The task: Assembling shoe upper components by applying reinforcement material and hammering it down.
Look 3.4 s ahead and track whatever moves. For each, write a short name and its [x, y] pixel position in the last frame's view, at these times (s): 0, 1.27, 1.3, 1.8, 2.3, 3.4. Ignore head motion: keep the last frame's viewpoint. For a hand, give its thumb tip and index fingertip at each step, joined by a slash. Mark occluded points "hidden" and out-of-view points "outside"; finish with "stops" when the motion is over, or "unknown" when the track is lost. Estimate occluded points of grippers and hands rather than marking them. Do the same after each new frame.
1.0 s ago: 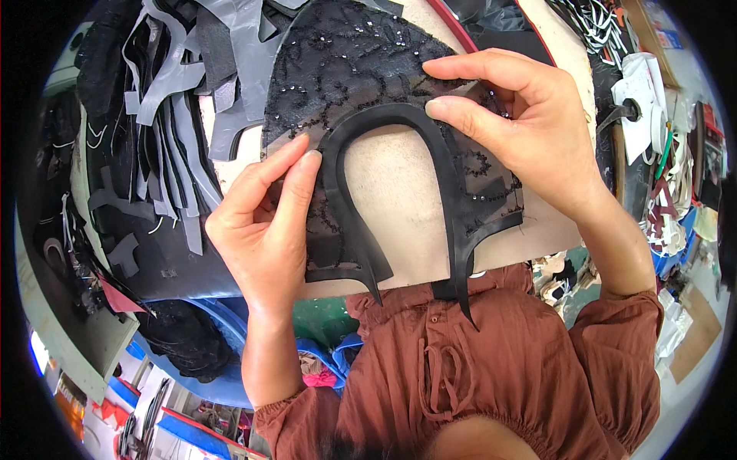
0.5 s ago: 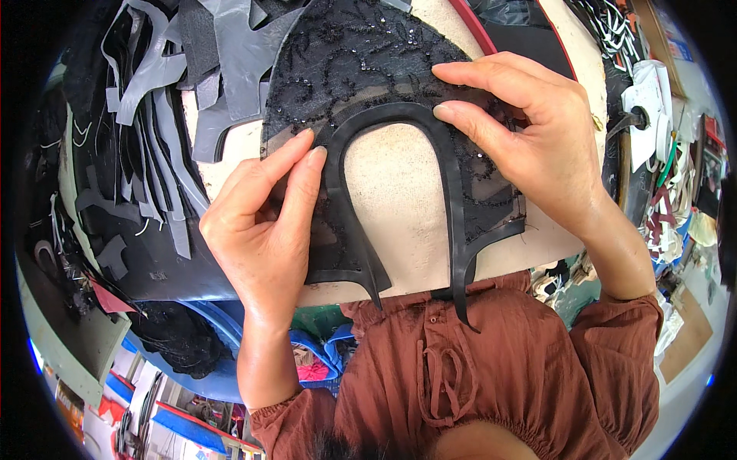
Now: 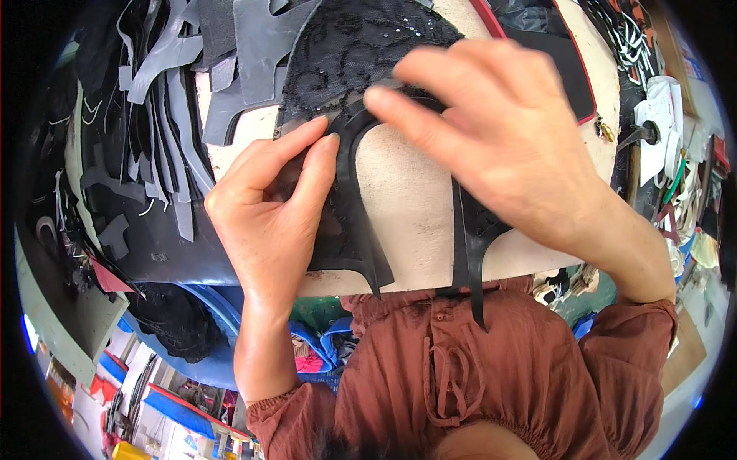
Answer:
black beaded mesh shoe upper with U-shaped trim: [374, 86] [352, 128] [352, 130] [347, 127] [349, 123] [452, 102]
left hand: [324, 146]/[315, 123] [320, 243]/[304, 207] [322, 246]/[306, 210] [293, 263]/[287, 249] [404, 319]/[369, 243] [448, 125]/[456, 57]
right hand: [450, 133]/[402, 92] [402, 220]/[352, 166] [401, 221]/[350, 167] [397, 219]/[342, 158] [378, 205]/[344, 145] [484, 248]/[492, 246]

